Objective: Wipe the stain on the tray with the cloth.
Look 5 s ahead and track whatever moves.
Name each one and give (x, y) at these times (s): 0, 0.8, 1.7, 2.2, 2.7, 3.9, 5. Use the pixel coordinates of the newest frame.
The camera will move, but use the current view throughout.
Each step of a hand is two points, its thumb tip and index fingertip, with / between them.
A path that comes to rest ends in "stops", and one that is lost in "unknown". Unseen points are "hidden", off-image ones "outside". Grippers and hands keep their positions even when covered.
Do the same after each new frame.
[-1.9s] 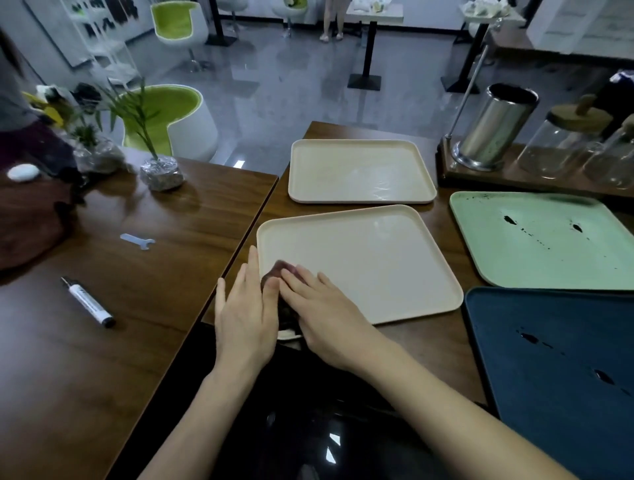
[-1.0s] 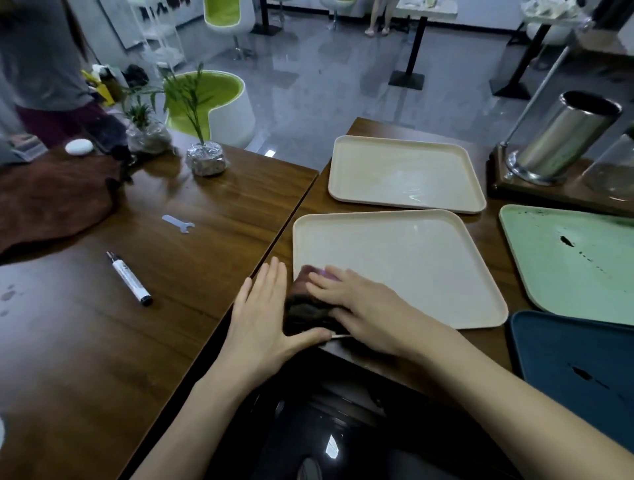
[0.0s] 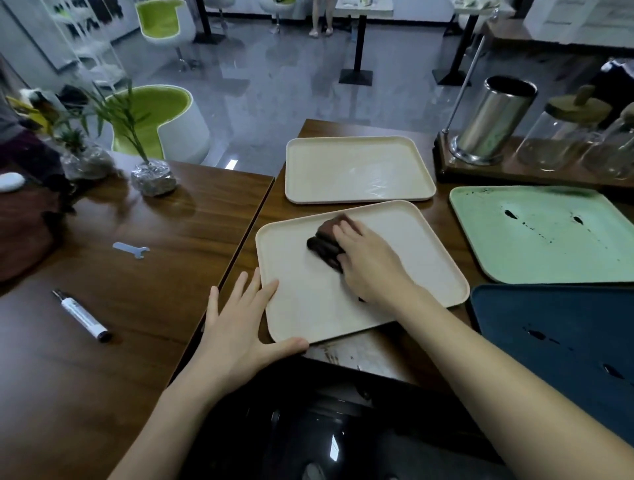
purple-brown cloth: (331, 242) (550, 230) (504, 238) (573, 226) (469, 208) (470, 207) (517, 262)
light green tray: (545, 235) (545, 235) (532, 246) (529, 249) (538, 249) (540, 248) (538, 243)
left hand: (308, 337)/(276, 270) (494, 271)/(464, 217) (483, 241)/(464, 221) (455, 256)/(454, 226) (467, 252)/(453, 229) (459, 248)/(462, 220) (502, 279)/(466, 213)
right hand: (343, 255)/(337, 231) (574, 236)/(543, 204) (517, 255)/(505, 220) (586, 235)/(580, 218) (476, 222)/(465, 196) (479, 215)/(461, 197) (540, 276)/(502, 264)

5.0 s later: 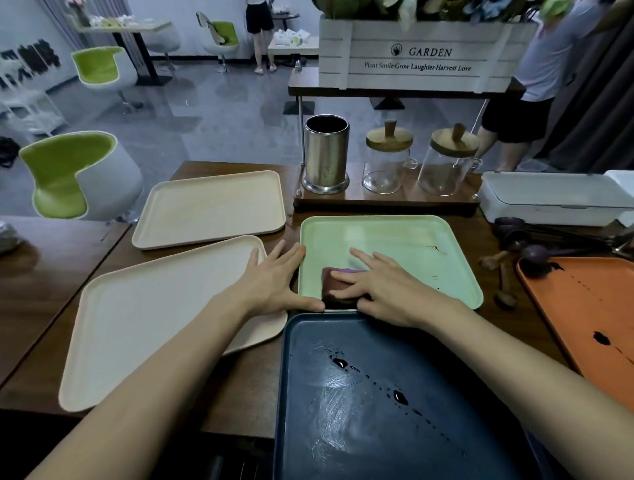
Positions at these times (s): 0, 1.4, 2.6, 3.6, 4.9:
purple-brown cloth: (340, 286) (433, 274) (391, 219) (366, 282) (413, 222)
left hand: (323, 306)/(304, 242) (346, 307)/(327, 247) (338, 303)/(328, 248) (327, 304)/(312, 244) (318, 294)/(317, 255)
right hand: (359, 298)/(327, 289) (412, 300)/(418, 274) (385, 234)/(380, 224) (367, 294)/(355, 295) (399, 233)/(407, 230)

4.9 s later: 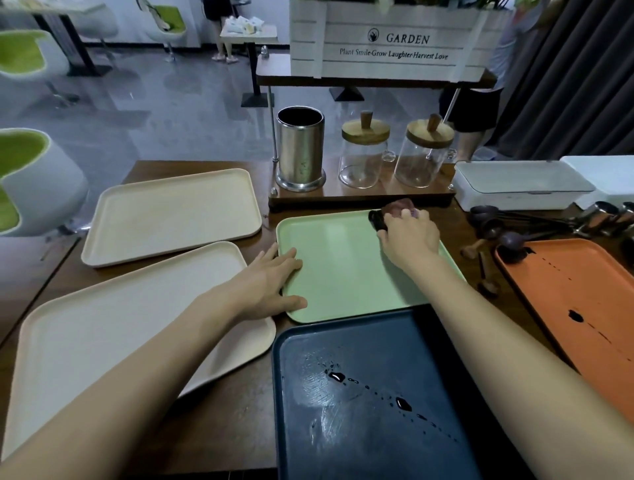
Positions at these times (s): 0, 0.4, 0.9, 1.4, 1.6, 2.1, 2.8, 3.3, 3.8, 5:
purple-brown cloth: (394, 216) (350, 284) (398, 313) (389, 378) (354, 364) (324, 457) (351, 400) (307, 401) outside (365, 471)
dark blue tray: (391, 401) (391, 401) (391, 401) (395, 391) (395, 388) (407, 392) (414, 388) (418, 394) (412, 392) (410, 380)
left hand: (305, 300)/(300, 257) (306, 298)/(299, 256) (312, 355)/(303, 322) outside/(289, 413) outside/(293, 414) outside/(288, 411) outside/(289, 405) outside/(279, 415) outside/(290, 408) outside/(308, 403)
right hand: (381, 228)/(388, 224) (366, 291)/(343, 279) (401, 300)/(389, 285) (413, 384)/(385, 357) (380, 372)/(353, 348) (350, 474)/(314, 451) (368, 422)/(357, 399) (332, 425)/(293, 409) outside outside

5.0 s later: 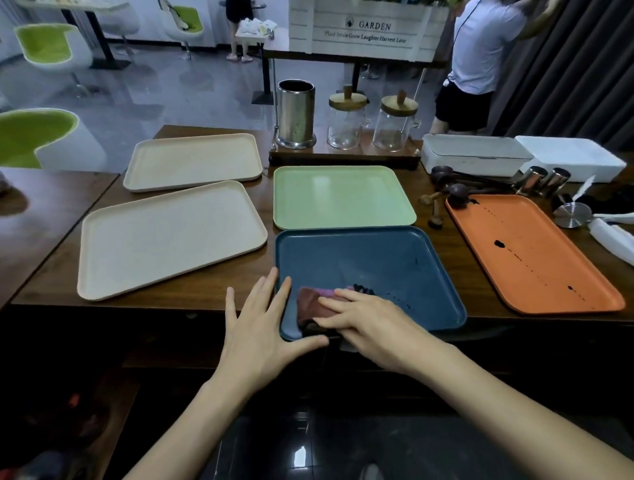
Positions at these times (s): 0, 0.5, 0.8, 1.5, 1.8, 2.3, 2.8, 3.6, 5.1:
purple-brown cloth: (322, 308) (344, 260) (324, 305) (317, 309) (305, 290) (331, 309) (422, 289) (390, 238) (319, 257)
dark blue tray: (367, 279) (369, 281) (369, 278) (369, 279) (370, 277) (375, 279) (366, 283) (375, 281) (380, 276)
left hand: (325, 335)/(287, 269) (327, 336)/(290, 274) (328, 333)/(279, 265) (325, 330)/(281, 267) (322, 327)/(283, 265) (333, 334)/(297, 272) (330, 300)/(296, 267) (323, 300)/(300, 254) (325, 335)/(295, 258)
right hand: (335, 324)/(309, 317) (346, 277)/(330, 258) (336, 320)/(309, 306) (318, 325)/(303, 323) (301, 301)/(283, 293) (336, 324)/(315, 318) (417, 302)/(404, 289) (391, 233)/(386, 241) (320, 273)/(306, 253)

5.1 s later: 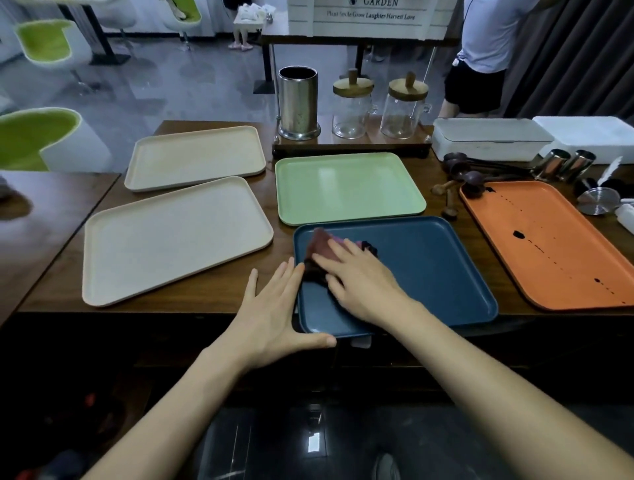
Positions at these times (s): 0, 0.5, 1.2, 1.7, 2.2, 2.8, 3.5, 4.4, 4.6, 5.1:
purple-brown cloth: (327, 255) (329, 305) (551, 232) (579, 265) (592, 268) (542, 221) (549, 250) (595, 260) (596, 261) (602, 266)
orange tray: (547, 242) (547, 242) (547, 242) (547, 242) (547, 242) (563, 257) (562, 250) (558, 249) (570, 247) (604, 245)
dark round-headed scoop: (474, 182) (474, 182) (474, 182) (474, 182) (476, 180) (468, 171) stops
left hand: (336, 338)/(302, 257) (336, 337)/(308, 261) (491, 258)/(457, 218) (533, 248)/(514, 224) (502, 218)/(488, 205) (501, 222)/(484, 208) (503, 224)/(479, 206) (493, 224)/(482, 202) (512, 245)/(501, 216) (620, 315)/(526, 256)
right hand: (328, 272)/(313, 251) (344, 319)/(321, 318) (563, 241)/(545, 221) (596, 288)/(582, 272) (611, 285)/(589, 270) (555, 232)/(535, 211) (564, 258)/(536, 249) (608, 264)/(577, 255) (608, 266)/(578, 254) outside/(597, 247)

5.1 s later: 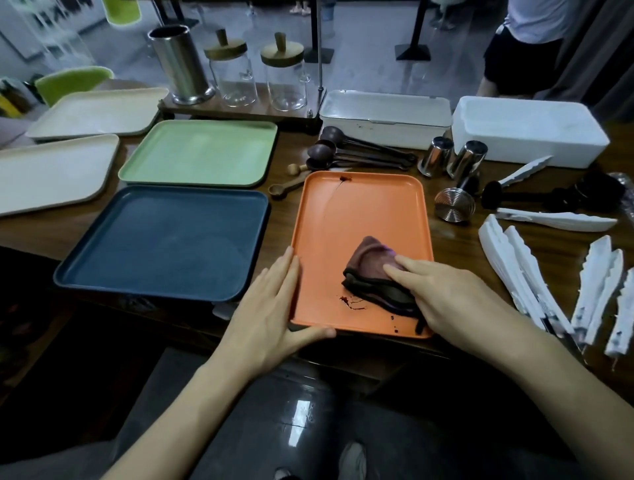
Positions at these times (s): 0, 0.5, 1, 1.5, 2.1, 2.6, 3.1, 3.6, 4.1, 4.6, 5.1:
purple-brown cloth: (378, 277) (310, 282) (330, 290) (335, 290) (310, 282) (304, 273) (312, 190) (308, 286) (374, 286) (358, 269) (317, 184)
orange tray: (362, 250) (348, 255) (344, 252) (345, 248) (343, 250) (345, 247) (344, 248) (339, 250) (338, 257) (350, 246) (353, 239)
left hand: (336, 331)/(294, 250) (331, 323)/(292, 246) (329, 322)/(282, 244) (324, 316)/(285, 243) (320, 314)/(282, 245) (320, 311)/(285, 242) (317, 309)/(290, 246) (317, 315)/(287, 247) (314, 314)/(294, 255) (328, 272)/(302, 227) (325, 272)/(306, 226)
right hand: (416, 284)/(384, 255) (317, 308)/(296, 271) (354, 314)/(327, 292) (363, 301)/(329, 298) (313, 304)/(288, 293) (315, 297)/(290, 277) (321, 202)/(311, 204) (330, 310)/(292, 303) (408, 308)/(364, 280) (366, 287)/(352, 258) (323, 202)/(311, 189)

